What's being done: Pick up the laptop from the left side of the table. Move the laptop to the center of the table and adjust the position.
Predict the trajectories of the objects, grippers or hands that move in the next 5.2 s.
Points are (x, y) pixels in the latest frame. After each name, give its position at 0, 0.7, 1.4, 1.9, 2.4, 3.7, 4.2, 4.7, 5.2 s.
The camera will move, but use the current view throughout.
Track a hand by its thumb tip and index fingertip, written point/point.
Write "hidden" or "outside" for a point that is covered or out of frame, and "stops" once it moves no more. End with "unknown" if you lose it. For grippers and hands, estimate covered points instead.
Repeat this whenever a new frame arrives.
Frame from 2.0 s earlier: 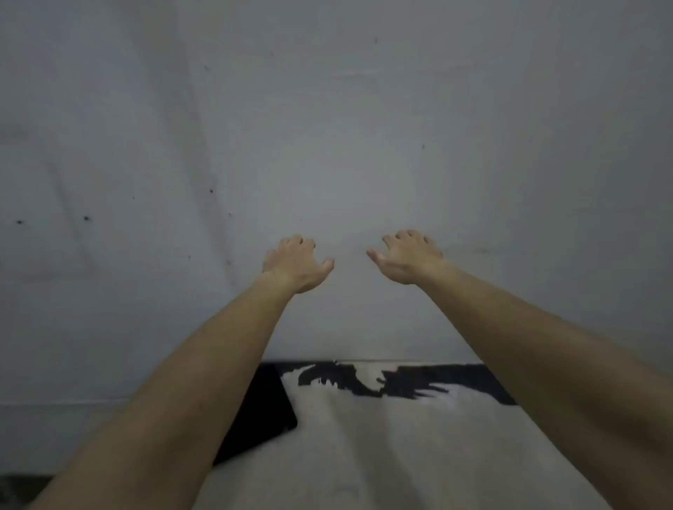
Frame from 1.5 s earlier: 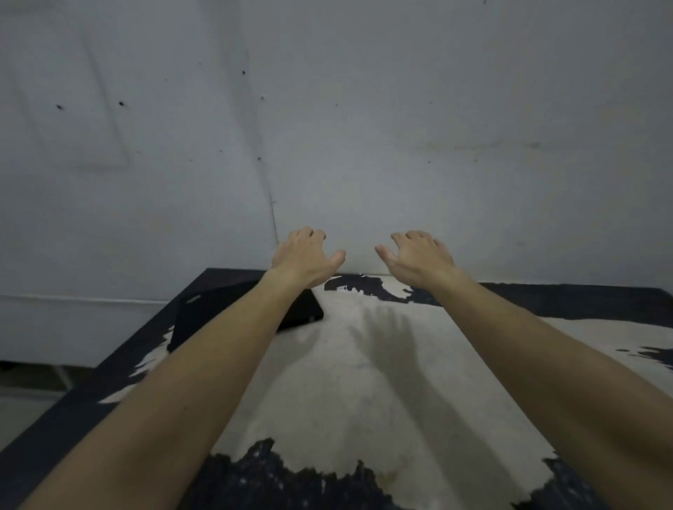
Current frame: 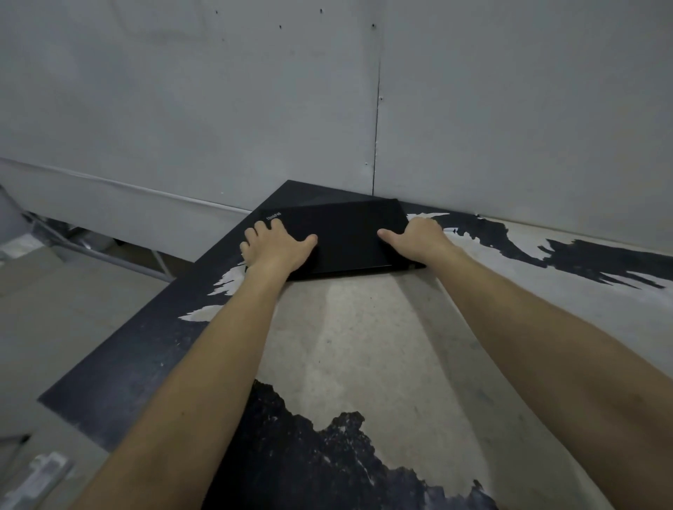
black ThinkPad laptop: (334, 238) (334, 238) (392, 240) (482, 259) (553, 305) (590, 268) (566, 264) (552, 288) (557, 346)
left hand: (314, 235)/(272, 224) (297, 230)/(273, 238) (339, 234)/(314, 228) (426, 249)/(393, 237) (496, 287)/(455, 267) (549, 261)/(525, 252) (548, 270)/(505, 252) (513, 275)/(512, 270) (520, 312)/(533, 310)
right hand: (381, 230)/(411, 249) (382, 230)/(409, 236) (460, 235)/(485, 232) (579, 269)/(586, 267) outside outside (661, 315)/outside outside/(665, 317) outside/(632, 301)

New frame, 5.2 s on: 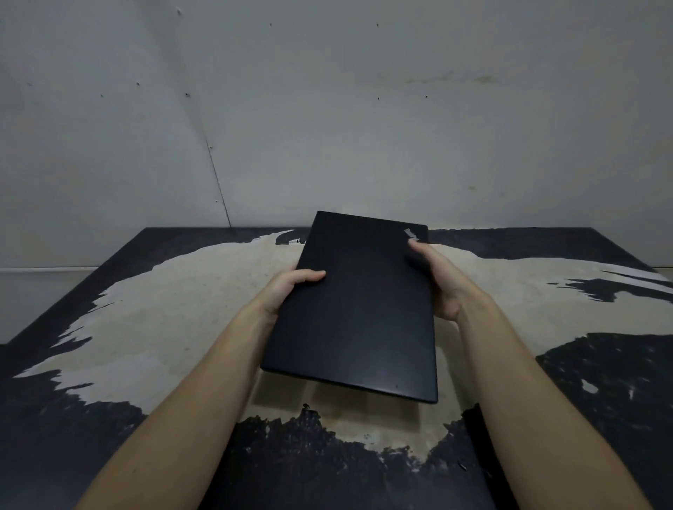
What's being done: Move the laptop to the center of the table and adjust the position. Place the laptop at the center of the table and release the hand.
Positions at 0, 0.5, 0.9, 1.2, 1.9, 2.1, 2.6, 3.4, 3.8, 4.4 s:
black ThinkPad laptop: (361, 300) (361, 294) (362, 252) (373, 244) (349, 243) (357, 261) (362, 286) (372, 300) (373, 304) (372, 309)
left hand: (323, 279)/(333, 277) (294, 245)/(331, 258) (248, 244)/(311, 242) (287, 229)/(315, 234) (288, 238)/(283, 235) (291, 248)/(287, 244) (301, 271)/(278, 263) (314, 285)/(296, 279) (315, 287)/(295, 284) (333, 357)/(329, 298)
right hand: (403, 242)/(385, 255) (407, 255)/(394, 261) (419, 239)/(412, 236) (429, 240)/(432, 237) (462, 224)/(432, 237) (434, 235)/(422, 243) (415, 281)/(430, 276) (423, 291)/(444, 292) (423, 294)/(445, 298) (405, 349)/(398, 298)

